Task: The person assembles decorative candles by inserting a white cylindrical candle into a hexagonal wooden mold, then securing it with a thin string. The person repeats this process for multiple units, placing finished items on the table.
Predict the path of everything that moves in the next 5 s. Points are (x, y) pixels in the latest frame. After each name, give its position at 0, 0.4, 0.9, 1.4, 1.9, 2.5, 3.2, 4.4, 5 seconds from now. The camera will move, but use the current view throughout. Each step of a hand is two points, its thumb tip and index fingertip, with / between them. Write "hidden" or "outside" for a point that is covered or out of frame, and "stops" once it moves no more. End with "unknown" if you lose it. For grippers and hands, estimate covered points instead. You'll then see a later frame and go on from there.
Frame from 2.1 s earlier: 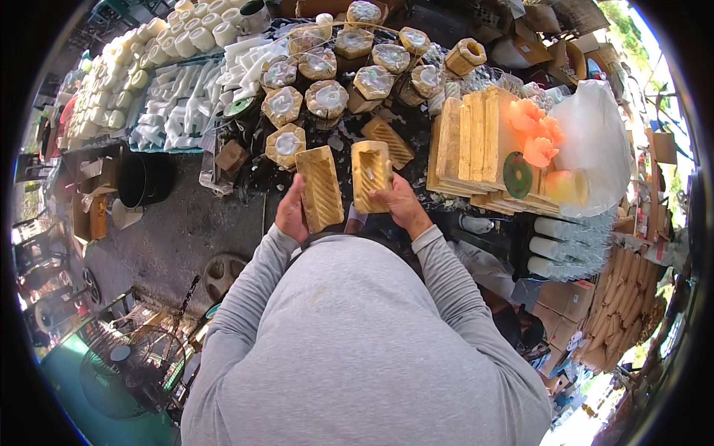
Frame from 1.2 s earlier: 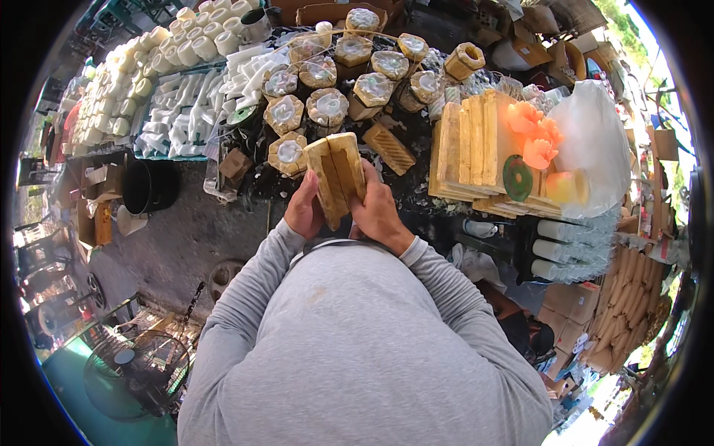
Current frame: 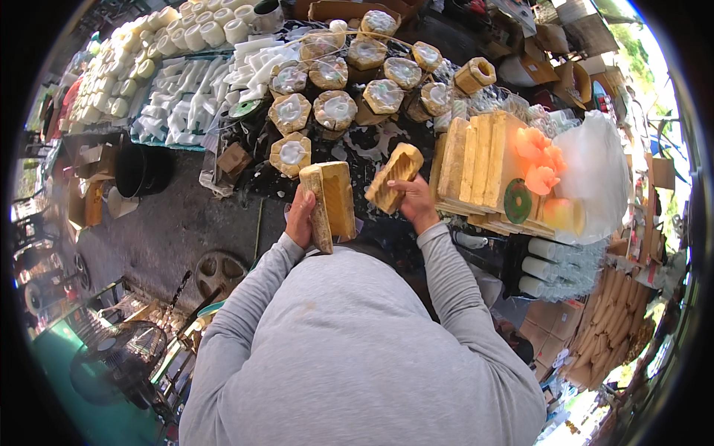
yellow ribbed mold section: (316, 207) (333, 187) (347, 185) (344, 181) (346, 183) (348, 184) (348, 187) (347, 183) (348, 178)
yellow ribbed mold section: (339, 201) (351, 175) (349, 164) (342, 158) (342, 155) (338, 157) (350, 162) (347, 160) (333, 167)
yellow ribbed mold section: (394, 177) (382, 174) (368, 174) (362, 171) (362, 173) (364, 171) (368, 179) (368, 176) hidden
black rubber band: hidden hidden hidden hidden hidden hidden hidden (381, 180) (342, 172)
left hand: (305, 191)/(318, 174) (340, 191)/(330, 165) (354, 201)/(336, 161) (357, 202)/(340, 155) (359, 204)/(336, 147) (374, 196)/(331, 163) (368, 195)/(333, 167) (369, 194)/(335, 162) (371, 191)/(346, 159)
right hand: (390, 178)/(391, 163) (367, 185)/(385, 165) (341, 205)/(363, 156) (336, 201)/(357, 154) (345, 208)/(363, 157) (363, 200)/(362, 158) (386, 189)/(381, 165) (369, 191)/(383, 162) (339, 186)/(331, 142)

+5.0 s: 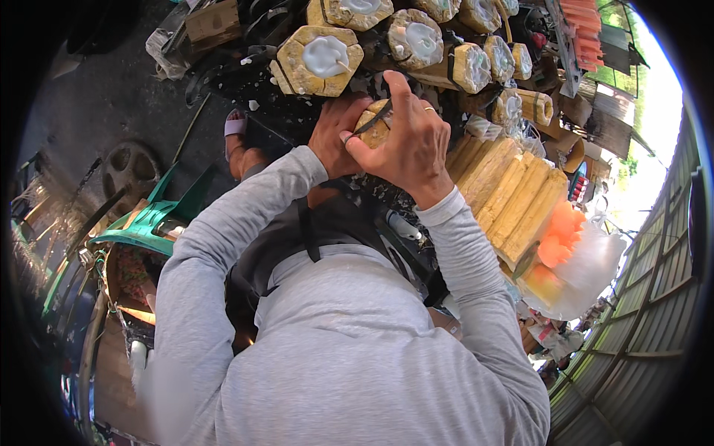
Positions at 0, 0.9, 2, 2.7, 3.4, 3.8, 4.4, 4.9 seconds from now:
yellow ribbed mold section: (368, 128) (358, 135) (364, 141) (364, 141) (375, 128) (415, 140) (568, 75) (524, 71)
yellow ribbed mold section: (377, 109) hidden (381, 115) (381, 115) (397, 118) (441, 132) (573, 71) hidden
yellow ribbed mold section: hidden hidden (385, 133) (385, 133) (408, 142) (424, 149) (567, 82) hidden
black rubber band: hidden hidden (398, 190) (369, 101) hidden hidden hidden hidden
left hand: (373, 153)/(371, 100) (363, 153)/(360, 100) (363, 193)/(356, 183) (340, 106)/(335, 85) (323, 94)/(326, 99) (303, 148)/(302, 126) (218, 139)/(208, 122) (190, 177)/(177, 164)
right hand: (353, 133)/(387, 71) (349, 167)/(373, 96) (405, 192)/(410, 185) (388, 116)/(382, 93) (372, 125)/(389, 92) (405, 163)/(446, 117) (567, 78)/(591, 81) (512, 83)/(518, 58)

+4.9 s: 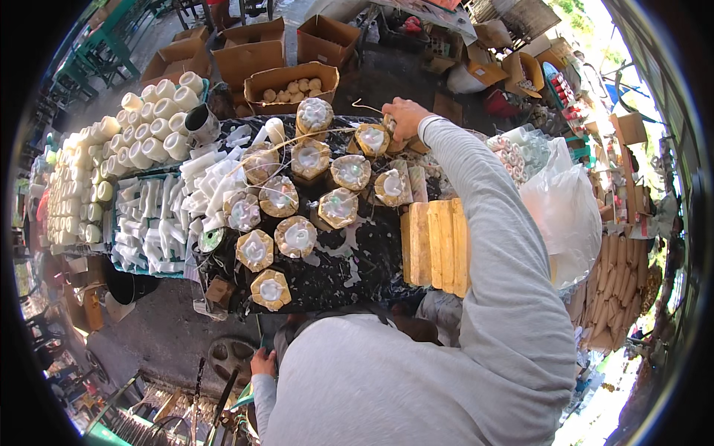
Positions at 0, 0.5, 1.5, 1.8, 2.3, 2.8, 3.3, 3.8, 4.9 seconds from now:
yellow ribbed mold section: (393, 126) (402, 138) stops
wax-stained yellow mold section: (390, 187) (390, 187) (372, 216) (333, 284) (328, 294) (329, 292) (330, 293) (334, 292) (351, 295)
wax-stained yellow mold section: hidden hidden hidden (345, 273) (342, 292) (340, 290) (341, 291) (342, 289) (356, 288)
white spiral candle: (393, 185) (393, 185) (356, 253) (344, 274) (330, 293) (330, 292) (333, 292) (335, 291) hidden
left hand: (273, 351)/(261, 347) (263, 336)/(252, 330) (277, 334)/(266, 318) (331, 319)/(314, 281) (341, 301)/(319, 264) (339, 297)/(316, 264) (343, 296)/(316, 265) (345, 296)/(319, 265) (344, 263)/(346, 265)
right hand: (399, 140)/(386, 114) (394, 138)/(386, 111) (375, 224)/(387, 197) (341, 283)/(362, 253) (334, 284)/(345, 276) (338, 282)/(345, 274) (348, 289)/(356, 292) (346, 291)/(358, 289) (346, 301)/(356, 267)

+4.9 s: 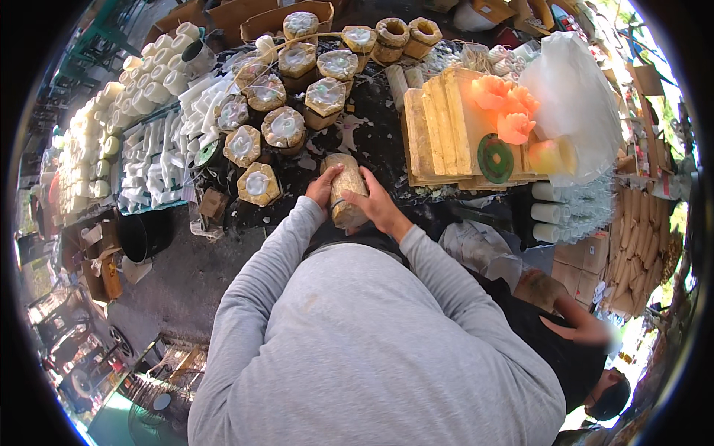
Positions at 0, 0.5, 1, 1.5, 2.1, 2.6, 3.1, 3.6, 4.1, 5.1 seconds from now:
wax-stained yellow mold section: (346, 190) (337, 211) (340, 199) (342, 195) (337, 184) (330, 181) (319, 187) (325, 188) stops
wax-stained yellow mold section: (338, 192) (333, 213) (337, 203) (339, 198) (333, 189) (324, 185) (311, 191) (317, 191) stops
wax-stained yellow mold section: (355, 191) (347, 219) (353, 201) (356, 196) (346, 176) (341, 182) (326, 181) (334, 184) stops
black rubber band: hidden (329, 201) (320, 187) (320, 186) (337, 170) (350, 158) hidden hidden hidden hidden
left hand: (341, 164)/(347, 171) (332, 173)/(348, 177) (328, 161)/(350, 167) (330, 159)/(348, 163) (323, 161)/(341, 165) (297, 171)/(323, 175) (328, 200)/(309, 190) (329, 202)/(312, 175) (326, 193)/(311, 174) (338, 209)/(313, 166)
right hand: (339, 196)/(354, 168) (332, 217)/(331, 195) (322, 194)/(321, 184) (324, 189)/(324, 177) (344, 212)/(348, 204) (340, 164)/(341, 148) (314, 186)/(323, 172) (329, 195)/(321, 170) (333, 192)/(337, 168) (334, 208)/(333, 173)

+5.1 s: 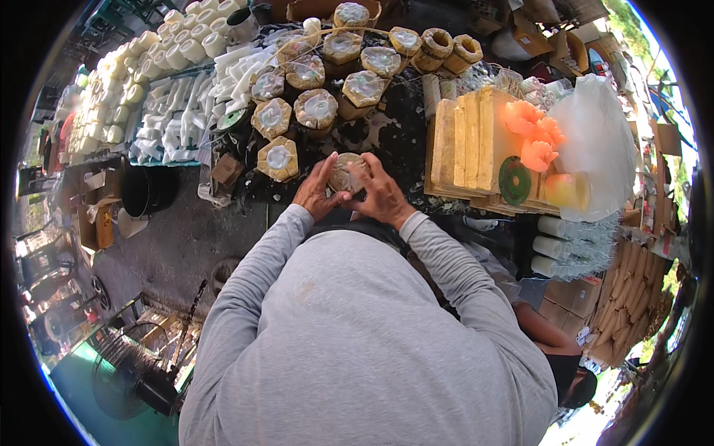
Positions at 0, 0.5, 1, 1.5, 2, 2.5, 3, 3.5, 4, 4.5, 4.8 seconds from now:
wax-stained yellow mold section: (347, 175) (351, 183) (350, 205) (386, 162) (382, 150) stops
wax-stained yellow mold section: (339, 176) (342, 186) (339, 210) (329, 190) (326, 186) (342, 186) (337, 182) (339, 141) (328, 149) stops
wax-stained yellow mold section: (355, 171) (362, 193) (359, 212) (359, 197) (356, 194) (369, 191) (377, 194) (384, 177) (381, 172) (399, 135) (398, 133)
white spiral candle: hidden hidden hidden (345, 189) (342, 188) (358, 193) (365, 191) (370, 176) (346, 172) (335, 166) (330, 166)
left hand: (351, 200)/(335, 154) (356, 185)/(347, 144) (346, 182)/(351, 182) (328, 175)/(344, 178) (322, 165)/(343, 172) (348, 174)/(339, 173) (341, 170)/(333, 165) (341, 148)/(330, 141) (354, 207)/(348, 179) (333, 193)/(348, 174) (340, 199)/(341, 174)
right hand: (347, 199)/(354, 164) (355, 163)/(362, 152) (353, 234)/(357, 162) (412, 162)/(384, 141) (387, 166)/(410, 157) (361, 186)/(353, 179) (367, 185)/(358, 183) (370, 175)/(369, 171) (370, 175)/(371, 162) (407, 120)/(400, 124) (367, 148)/(390, 135)

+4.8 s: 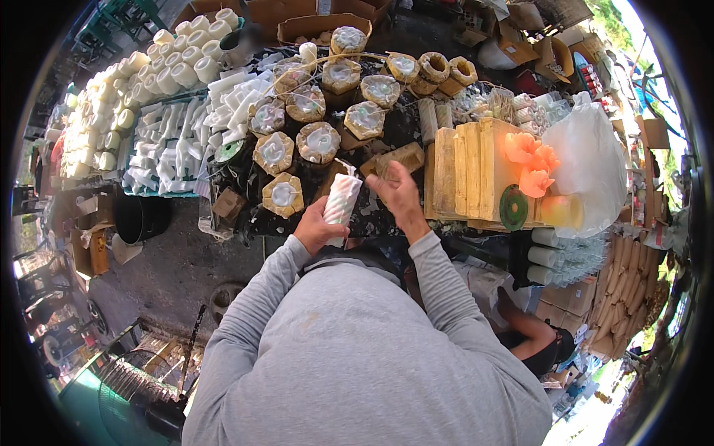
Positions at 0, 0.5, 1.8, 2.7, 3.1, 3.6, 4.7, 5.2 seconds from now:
wax-stained yellow mold section: (332, 180) (332, 180) (337, 187) (347, 201) (321, 221) (333, 225) (310, 238) (311, 229)
wax-stained yellow mold section: (402, 159) (402, 159) (402, 159) (374, 194) (378, 202) (350, 196) (346, 201) (382, 197)
white spiral candle: (340, 206) (345, 206) (426, 117) (412, 118) stops
left hand: (346, 231)/(344, 205) (346, 226)/(358, 216) (344, 221)/(330, 190) (340, 220)/(342, 198) (325, 239)/(329, 194) (323, 246)/(329, 206) (320, 263)/(307, 226) (270, 203)/(325, 194)
right hand: (369, 179)/(390, 163) (365, 166)/(350, 170) (405, 116)/(421, 109) (377, 203)/(387, 200) (378, 207)/(385, 201) (350, 209)/(345, 194) (350, 209)/(363, 198) (378, 218)/(372, 183)

